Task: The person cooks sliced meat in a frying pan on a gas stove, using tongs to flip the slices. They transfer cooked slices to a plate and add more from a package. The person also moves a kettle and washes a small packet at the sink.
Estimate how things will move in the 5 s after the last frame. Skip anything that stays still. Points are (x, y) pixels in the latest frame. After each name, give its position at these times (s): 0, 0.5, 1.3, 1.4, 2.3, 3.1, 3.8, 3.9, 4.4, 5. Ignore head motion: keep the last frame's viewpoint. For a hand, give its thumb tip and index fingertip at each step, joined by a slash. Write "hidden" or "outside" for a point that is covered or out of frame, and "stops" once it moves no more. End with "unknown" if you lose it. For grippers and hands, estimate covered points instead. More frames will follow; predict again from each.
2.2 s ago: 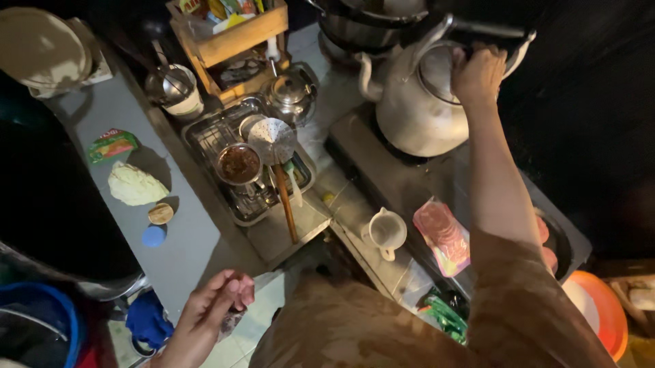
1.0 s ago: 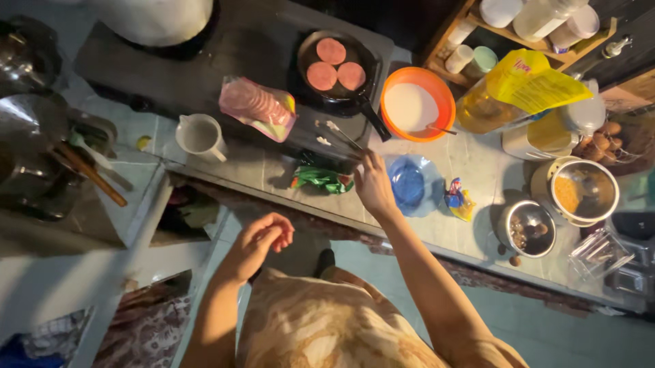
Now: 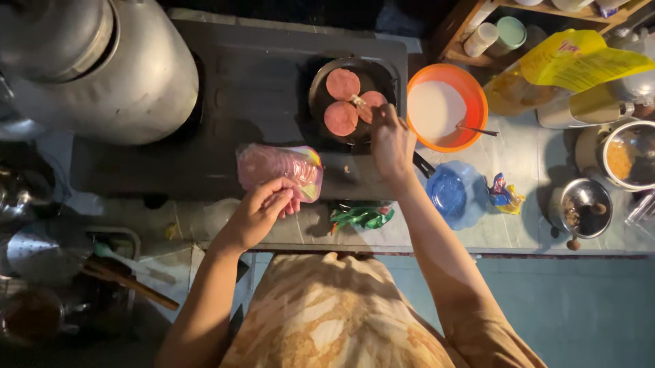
small metal tongs with white tips: (372, 110) (359, 124) (366, 129) (369, 128) (389, 127) (401, 108) (367, 89) (351, 98) (345, 100) (357, 90)
round pink meat slice: (343, 84) (343, 84) (343, 84) (343, 84) (343, 84) (343, 84) (344, 85) (332, 89) (318, 97) (341, 81)
round pink meat slice: (372, 104) (372, 104) (372, 104) (372, 104) (366, 125) (370, 106) stops
left hand: (290, 192)/(299, 200) (299, 196)/(307, 202) (285, 204)/(293, 211) (284, 205)/(292, 213) (282, 205)/(291, 213) (284, 208)/(293, 215) (279, 205)/(288, 212) (275, 203)/(285, 211) (267, 203)/(277, 210) (263, 207)/(273, 214)
right hand: (379, 121)/(375, 109) (370, 141)/(365, 124) (369, 143)/(368, 128) (375, 142)/(375, 128) (400, 146)/(394, 125) (409, 114)/(402, 103) (379, 110)/(374, 95) (359, 122)/(355, 107) (340, 119)/(349, 113) (360, 99)/(360, 87)

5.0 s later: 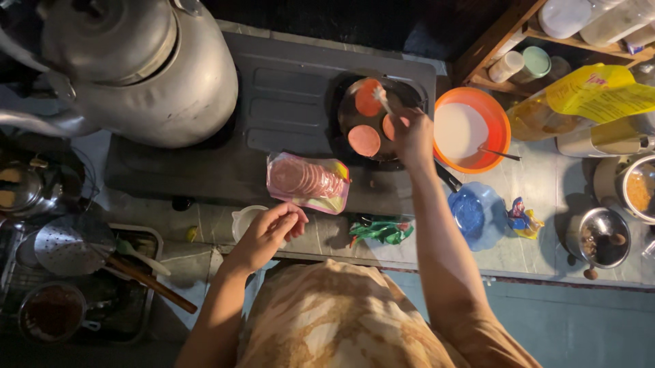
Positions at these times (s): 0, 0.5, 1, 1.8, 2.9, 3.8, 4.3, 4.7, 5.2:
small black frying pan: (381, 119) (381, 119) (381, 119) (515, 221) (384, 107) stops
small metal tongs with white tips: (390, 107) (450, 108) (446, 176) (515, 276) (424, 161) (553, 217) (518, 202) (530, 225) (551, 244)
yellow and blue margarine packet: (523, 219) (523, 219) (523, 219) (523, 219) (523, 219) (526, 210) (434, 172) (366, 111) (351, 94)
round pink meat slice: (369, 97) (371, 103) (371, 103) (475, 204) (464, 205) stops
round pink meat slice: (363, 140) (363, 140) (363, 140) (470, 231) (454, 227) stops
round pink meat slice: (392, 127) (392, 127) (392, 127) (497, 231) (474, 214) stops
left hand: (295, 216)/(304, 223) (325, 224)/(332, 233) (344, 239)/(347, 247) (434, 294)/(436, 303) (339, 262)/(340, 263) (464, 246)/(467, 253) (443, 156)/(442, 157) (384, 97)/(370, 95) (370, 90)/(369, 84)
right hand: (392, 116)/(393, 105) (446, 120)/(458, 111) (431, 179)/(430, 189) (511, 278)/(513, 291) (411, 166)/(409, 180) (531, 219)/(544, 215) (490, 209)/(490, 201) (502, 225)/(500, 225) (523, 241)/(523, 239)

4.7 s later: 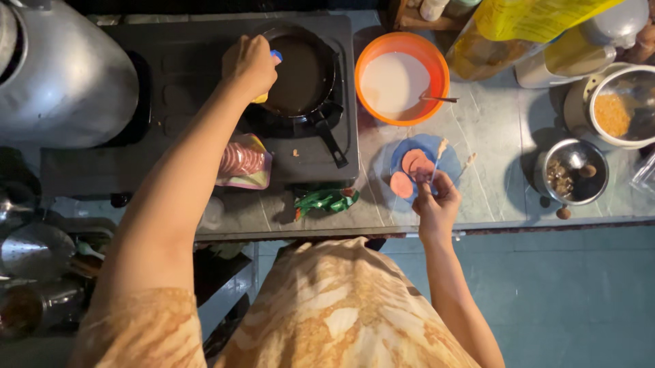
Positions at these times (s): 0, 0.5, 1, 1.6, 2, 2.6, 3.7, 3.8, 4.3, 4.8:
small metal tongs with white tips: (448, 169) (476, 186) (477, 190) (533, 192) (580, 244) (441, 161) (255, 129) (249, 123) (242, 144) (250, 147)
pink plastic package of sliced meat: (244, 163) (244, 163) (244, 163) (244, 163) (244, 163) (244, 163) (243, 186) (243, 189) (243, 200) (233, 203)
yellow and blue margarine packet: (266, 78) (253, 63) (252, 61) (320, 92) (482, 168) (491, 172) stops
left hand: (277, 58)/(263, 60) (272, 55)/(269, 49) (272, 48)/(271, 49) (341, 62)/(327, 67) (493, 156)/(484, 147) (357, 199)/(361, 194) (258, 195)/(258, 187) (260, 205)/(254, 188) (251, 224)/(252, 188) (235, 219)/(234, 190)
right hand: (420, 174)/(419, 174) (447, 187)/(447, 185) (450, 191)/(449, 188) (509, 197)/(505, 191) (556, 247)/(552, 242) (433, 180)/(432, 172) (256, 150)/(254, 145) (253, 146)/(245, 135) (251, 161)/(243, 158) (262, 168)/(250, 157)

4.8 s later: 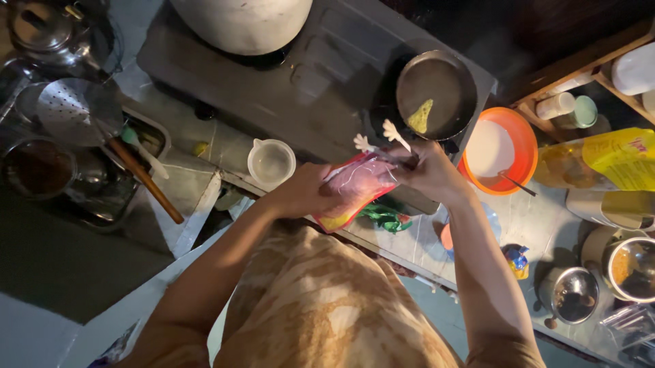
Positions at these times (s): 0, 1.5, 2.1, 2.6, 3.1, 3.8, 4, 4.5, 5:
small metal tongs with white tips: (391, 148) (397, 121) (387, 140) (431, 106) (438, 169) (434, 130) (441, 142) (426, 115) (453, 103)
pink plastic package of sliced meat: (355, 190) (371, 165) (351, 166) (341, 164) (343, 170) (349, 170) (344, 170) (346, 163) (348, 162)
round pink meat slice: hidden (373, 159) (355, 156) (415, 109) (419, 113) (414, 117) (424, 125) (407, 100) (439, 93)
left hand: (346, 205)/(345, 174) (330, 148)/(374, 158) (324, 155)/(343, 148) (313, 157)/(337, 154) (312, 166)/(330, 163) (318, 167)/(337, 166) (314, 166)/(333, 166) (315, 159)/(335, 156) (317, 160)/(332, 152)
right hand: (391, 172)/(383, 156) (385, 157)/(384, 140) (380, 156)/(379, 148) (434, 114)/(436, 102) (425, 177)/(435, 189) (432, 137)/(436, 132) (444, 151)/(444, 145) (433, 126)/(432, 122) (451, 108)/(458, 104)

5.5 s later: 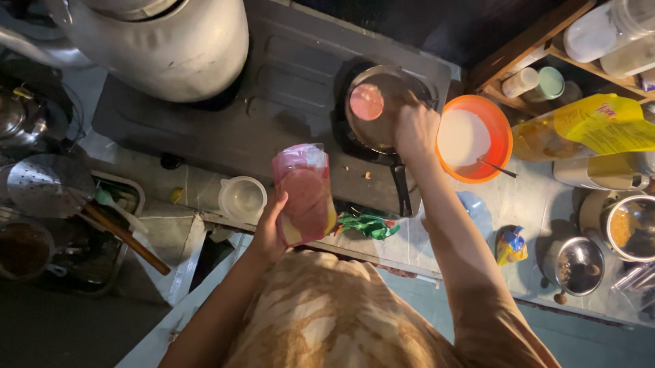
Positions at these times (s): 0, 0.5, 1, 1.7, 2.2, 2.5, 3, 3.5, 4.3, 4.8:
small metal tongs with white tips: (391, 107) (410, 109) (347, 159) (382, 143) (464, 98) (426, 102) (525, 152) (412, 141) (415, 105) (394, 113)
pink plastic package of sliced meat: (304, 194) (316, 187) (325, 190) (333, 187) (345, 158) (319, 168) (293, 173) (280, 184) (272, 199) (284, 201)
round pink meat slice: (366, 101) (393, 102) (388, 96) stops
round pink meat slice: hidden (314, 182) (324, 183) (348, 173) (401, 130) (409, 120) (407, 123) (396, 137) (369, 116) (369, 116)
round pink meat slice: hidden hidden hidden hidden (358, 143) (334, 159) (309, 164) (294, 177) (291, 194) (304, 190)
left hand: (283, 192)/(302, 178) (310, 206)/(310, 176) (318, 207)/(313, 175) (327, 201)/(325, 183) (337, 162)/(349, 144) (319, 168)/(325, 143) (290, 182)/(296, 157) (276, 190)/(291, 171) (272, 209)/(277, 194) (281, 207)/(289, 193)
right hand: (401, 113)/(397, 103) (408, 119)/(414, 110) (346, 185)/(357, 167) (369, 169)/(370, 162) (429, 130)/(432, 129) (417, 114)/(435, 123) (502, 155)/(518, 133) (423, 159)/(420, 151) (415, 115)/(418, 96) (400, 129)/(403, 115)

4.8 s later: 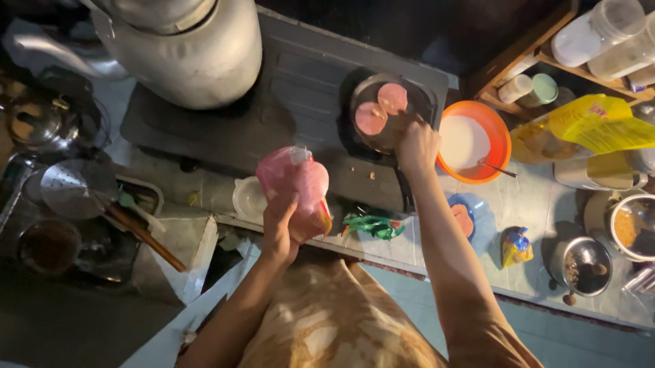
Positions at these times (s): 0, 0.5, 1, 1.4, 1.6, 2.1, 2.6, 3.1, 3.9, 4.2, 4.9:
small metal tongs with white tips: (395, 116) (407, 109) (374, 186) (412, 140) (422, 141) (418, 138) (346, 175) (358, 183) stops
pink plastic package of sliced meat: (295, 192) (306, 193) (327, 188) (329, 179) (320, 177) (304, 158) stops
round pink meat slice: (392, 98) (392, 96) (392, 96) (392, 96) (392, 96) (392, 96) (392, 96) (396, 97) (404, 94) stops
round pink meat slice: (312, 184) (324, 183) (345, 177) (396, 131) (398, 134) (403, 128) stops
left hand: (292, 199)/(298, 187) (310, 197)/(312, 187) (334, 191)/(332, 184) (335, 182)/(332, 176) (334, 181)/(322, 176) (319, 168)/(290, 145) (308, 160)/(291, 138) (320, 201)/(316, 179) (320, 208)/(322, 190) (345, 216)/(346, 212) (372, 239)/(370, 241)
right hand: (400, 129)/(404, 117) (408, 132)/(413, 116) (385, 202)/(381, 184) (422, 152)/(418, 146) (425, 147)/(422, 138) (421, 146)/(427, 133) (352, 193)/(359, 178) (406, 182)/(399, 188) (408, 177)/(391, 193) (430, 210)/(424, 217) (389, 238)/(387, 224)

